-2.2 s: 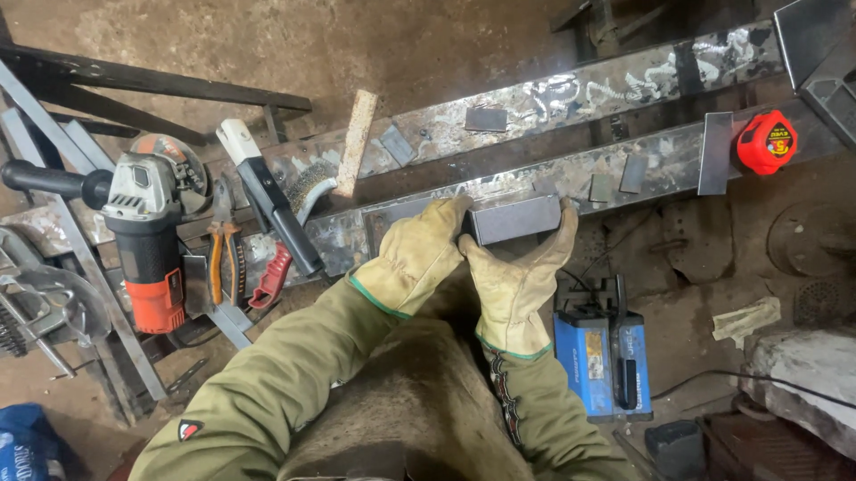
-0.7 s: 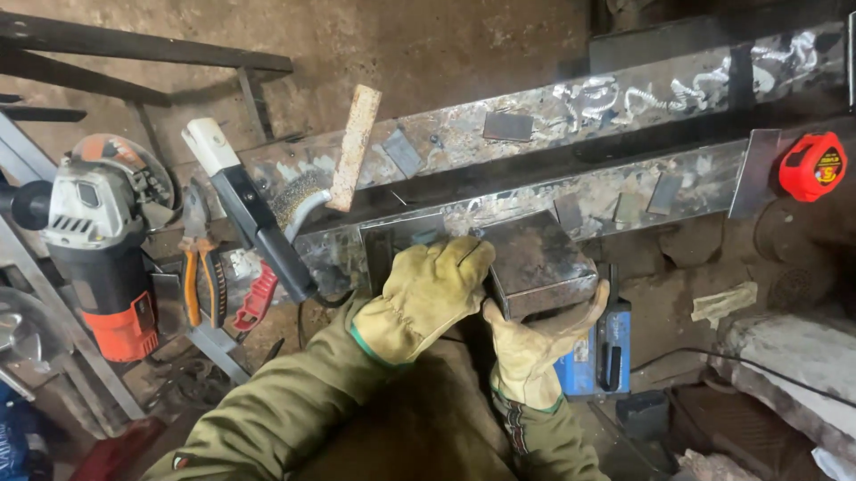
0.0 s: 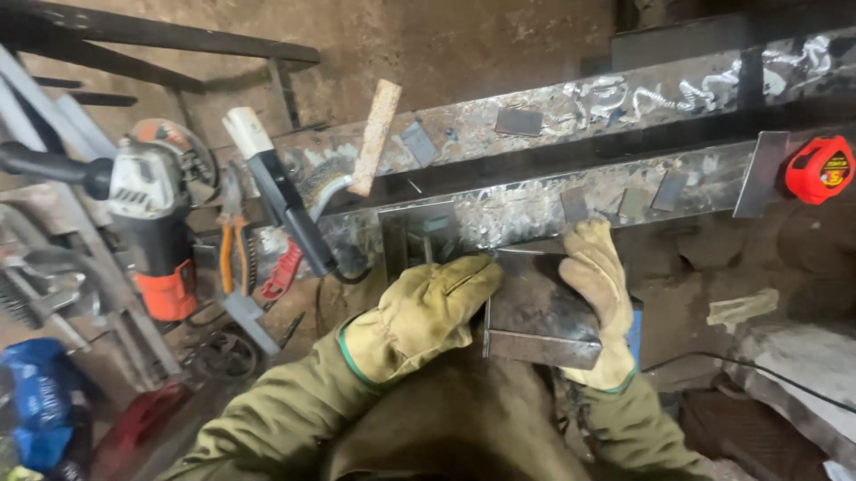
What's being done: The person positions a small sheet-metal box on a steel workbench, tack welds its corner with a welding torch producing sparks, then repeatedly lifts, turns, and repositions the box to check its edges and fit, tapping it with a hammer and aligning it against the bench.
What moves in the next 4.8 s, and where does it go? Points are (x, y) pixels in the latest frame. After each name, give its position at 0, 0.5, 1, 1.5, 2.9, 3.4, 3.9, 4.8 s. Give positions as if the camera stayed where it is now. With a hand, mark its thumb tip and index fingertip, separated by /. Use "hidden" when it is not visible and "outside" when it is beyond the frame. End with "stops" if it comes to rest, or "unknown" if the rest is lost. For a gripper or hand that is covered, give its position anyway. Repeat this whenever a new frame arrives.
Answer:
small sheet-metal box: (538, 310) (498, 392) (515, 452) (504, 437) outside (444, 415) (398, 435) (437, 435)
left hand: (458, 325)/(493, 268) (474, 364)/(458, 309) (503, 419)/(477, 364) (486, 416)/(472, 349) outside/(491, 468) (439, 437)/(451, 434) (400, 409)/(432, 370) (417, 397)/(471, 389)
right hand: (544, 296)/(580, 259) (536, 418)/(517, 377) outside/(532, 429) (535, 469)/(521, 419) (492, 348)/(447, 329) (479, 309)/(476, 296) (499, 393)/(524, 371) (481, 438)/(429, 331)

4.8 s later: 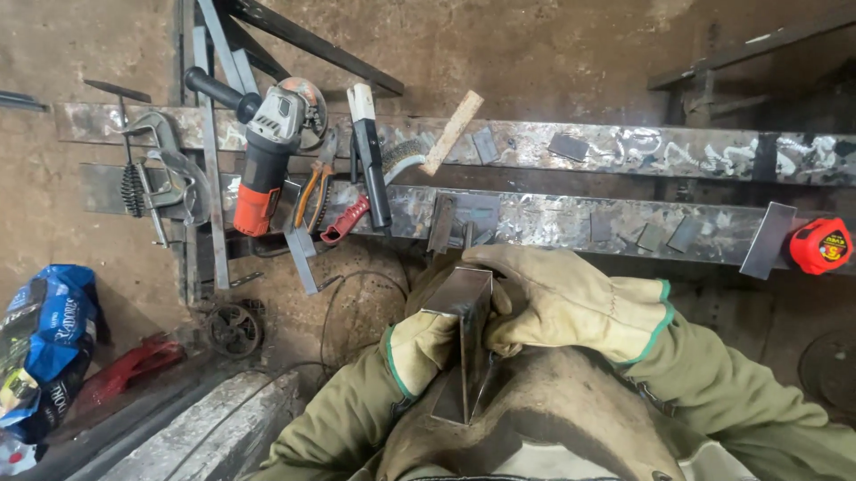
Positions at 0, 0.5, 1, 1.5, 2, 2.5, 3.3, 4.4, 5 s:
small sheet-metal box: (464, 341) (470, 341) (456, 335) (458, 335) (474, 302) (514, 273) (542, 235) (559, 242) (535, 241)
left hand: (453, 301)/(499, 309) (465, 331)/(491, 305) (457, 322)/(473, 306) (448, 297)/(457, 285) (465, 297)/(470, 287) (479, 266)/(483, 263) (540, 269)/(525, 241) (529, 280)/(510, 219) (529, 277)/(506, 231)
right hand: (503, 346)/(470, 252) (510, 344)/(467, 267) (498, 335)/(468, 238) (492, 336)/(455, 293) (510, 310)/(490, 267) (541, 288)/(523, 267) (552, 254)/(549, 248) (568, 254)/(565, 251) (553, 253)/(569, 216)

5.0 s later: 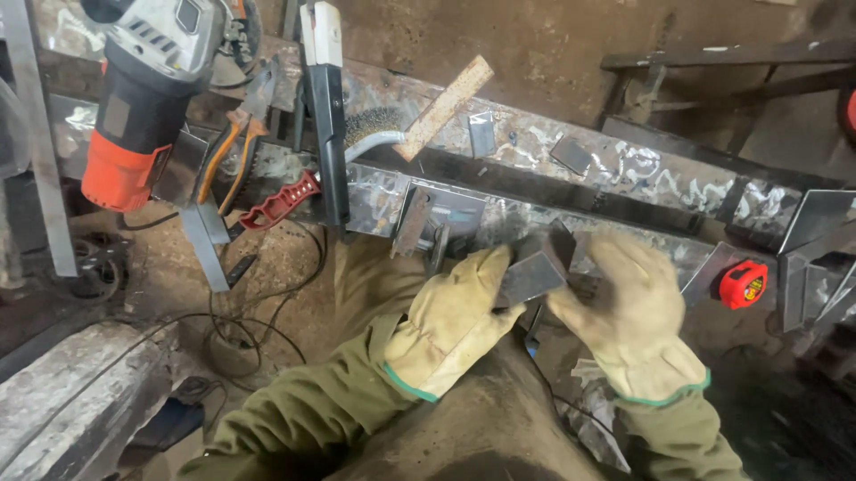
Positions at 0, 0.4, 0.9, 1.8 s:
small sheet-metal box: (534, 269) (544, 270) (545, 266) (550, 264)
left hand: (518, 307)/(501, 248) (522, 308)/(521, 246) stops
right hand: (552, 287)/(576, 246) (543, 289)/(559, 232) (540, 281)/(558, 238) (550, 254)/(556, 228)

